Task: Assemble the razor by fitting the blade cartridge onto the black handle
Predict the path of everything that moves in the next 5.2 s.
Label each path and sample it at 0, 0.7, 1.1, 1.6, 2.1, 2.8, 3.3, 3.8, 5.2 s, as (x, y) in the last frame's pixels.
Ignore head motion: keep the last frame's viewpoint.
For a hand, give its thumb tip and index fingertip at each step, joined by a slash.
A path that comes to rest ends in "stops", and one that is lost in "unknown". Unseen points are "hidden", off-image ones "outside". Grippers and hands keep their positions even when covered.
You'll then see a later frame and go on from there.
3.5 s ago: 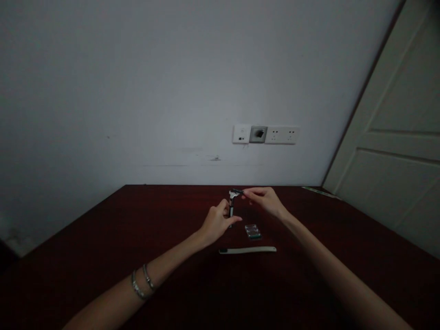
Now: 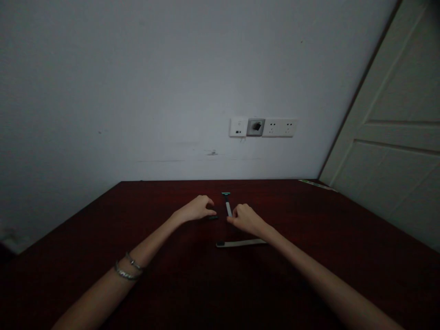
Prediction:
black and silver razor handle: (229, 210) (229, 218) (229, 221) (229, 221) (229, 221) (229, 221) (229, 221) (229, 221) (228, 214)
blade cartridge with green strip: (225, 193) (225, 203) (222, 205) hidden hidden hidden hidden hidden (224, 204)
blade cartridge with green strip: (212, 218) (214, 218) (218, 213) (233, 215) (242, 216) (250, 224) (250, 225) (251, 225) hidden
left hand: (217, 213)/(216, 210) (209, 219)/(210, 219) (214, 214)/(214, 213) (229, 216)/(225, 215) (231, 216)/(230, 209) (228, 216)/(226, 210) (228, 217)/(226, 211) (227, 214)/(224, 209) (209, 194)/(209, 195)
right hand: (228, 218)/(234, 224) (227, 227)/(233, 224) (232, 210)/(236, 216) (233, 211)/(233, 215) (243, 214)/(243, 217) (253, 219)/(251, 223) (251, 221)/(249, 224) (247, 219)/(248, 220) (228, 218)/(232, 219)

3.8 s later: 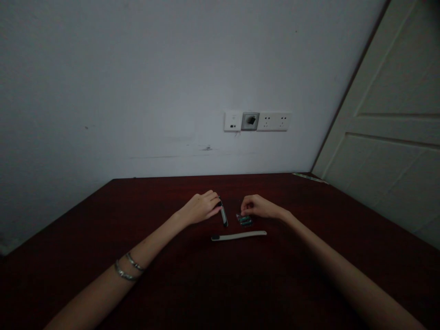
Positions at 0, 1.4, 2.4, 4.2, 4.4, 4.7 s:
black and silver razor handle: (223, 215) (223, 208) (306, 209) (309, 213) stops
blade cartridge with green strip: hidden (218, 198) (296, 196) stops
clear plastic cartridge case: (245, 220) hidden (243, 217) hidden hidden (332, 214)
left hand: (221, 208)/(219, 204) (203, 189)/(204, 190) (245, 226)/(239, 213) (246, 239)/(245, 231) stops
right hand: (242, 213)/(243, 214) (223, 212)/(227, 214) (307, 213)/(313, 219) unknown

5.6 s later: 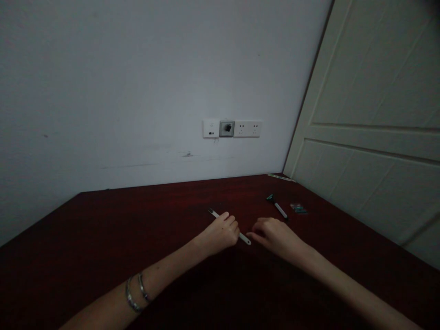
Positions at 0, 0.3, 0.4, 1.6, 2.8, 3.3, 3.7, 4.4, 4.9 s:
white toothbrush with dark bristles: (230, 226) (232, 223) (234, 222) (291, 211) (286, 222) stops
left hand: (236, 232)/(234, 233) (239, 231)/(236, 231) (241, 230)/(238, 230) (223, 207)/(221, 203) (180, 219)/(182, 208) (185, 218)/(184, 208) stops
right hand: (250, 233)/(254, 236) (247, 236)/(251, 240) (247, 234)/(251, 240) (294, 217)/(297, 220) (232, 211)/(231, 206) (233, 211)/(231, 205) (233, 211)/(231, 205) (233, 211)/(231, 205) (271, 202)/(274, 202)

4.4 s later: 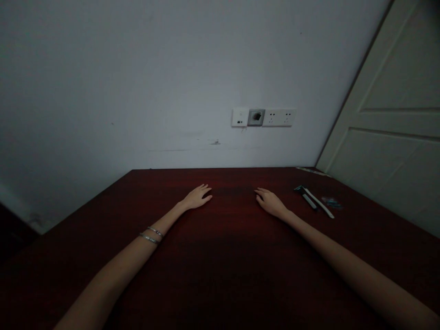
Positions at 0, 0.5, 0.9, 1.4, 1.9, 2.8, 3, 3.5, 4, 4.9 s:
black and silver razor handle: (309, 200) (309, 200) (306, 198) (305, 197) (254, 189) (234, 195) (232, 200) (220, 204) stops
blade cartridge with green strip: (298, 188) (298, 188) (298, 188) (297, 188) (247, 176) (233, 181) (229, 183) (220, 190) (222, 192) (223, 192)
left hand: (212, 197)/(211, 189) (212, 197)/(211, 189) (212, 197)/(211, 189) (212, 196)/(212, 191) (232, 187)/(233, 191) (239, 189)/(236, 197) (234, 193)/(231, 199) (221, 198)/(217, 201) (225, 200)/(218, 199) (218, 188)/(214, 195)
right hand: (257, 196)/(254, 191) (298, 192)/(302, 193) (305, 202)/(312, 203) (305, 201)/(309, 203) (255, 194)/(260, 194) (234, 201)/(239, 201) (238, 198)/(246, 200) (304, 191)/(305, 191) (309, 197)/(313, 198) (309, 199)/(314, 199)

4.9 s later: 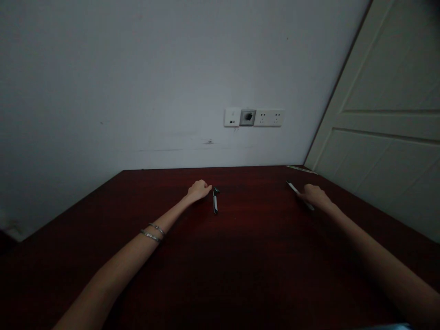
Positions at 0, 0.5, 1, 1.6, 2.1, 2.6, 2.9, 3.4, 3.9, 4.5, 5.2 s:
clear plastic cartridge case: (318, 198) (318, 198) (318, 198) (318, 198) (319, 197) (321, 196) (301, 190) (239, 193) stops
white toothbrush with dark bristles: (300, 195) (258, 194) (232, 202) (232, 197) stops
left hand: (212, 186)/(207, 194) (211, 187)/(207, 195) (211, 188)/(207, 195) (211, 187)/(207, 194) (205, 183)/(204, 183) stops
right hand: (298, 195)/(303, 195) (258, 195)/(261, 197) (232, 207)/(234, 208) (235, 202)/(238, 201) (311, 193)/(313, 186) (316, 200)/(316, 191) (294, 194)/(296, 185) (236, 201)/(234, 187) (237, 202)/(235, 192) (250, 187)/(246, 184) (260, 190)/(255, 187)

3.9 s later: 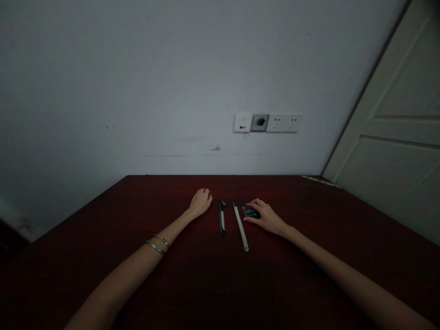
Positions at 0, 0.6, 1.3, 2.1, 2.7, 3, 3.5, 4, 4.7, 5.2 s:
black and silver razor handle: (223, 219) (223, 219) (223, 219) (223, 219) (222, 215) (226, 203) (237, 204) (242, 203) (239, 217) (239, 219)
blade cartridge with green strip: (224, 204) (224, 204) (224, 204) (224, 203) (224, 202) (229, 188) (240, 187) (243, 183) (231, 196) (233, 200)
left hand: (211, 195)/(210, 196) (210, 197)/(210, 196) (209, 198)/(210, 196) (225, 213)/(215, 216) (224, 215)/(218, 219) (229, 203)/(223, 210) (238, 205)/(233, 209) (229, 187)/(230, 193) (226, 183)/(237, 189) (227, 187)/(240, 194)
right hand: (246, 219)/(245, 206) (261, 202)/(256, 197) (273, 205)/(266, 200) (272, 205)/(266, 200) (272, 204)/(266, 199) (256, 196)/(251, 195) (239, 196)/(232, 199) (242, 191)/(237, 197) (235, 202)/(234, 211) (236, 203)/(233, 217)

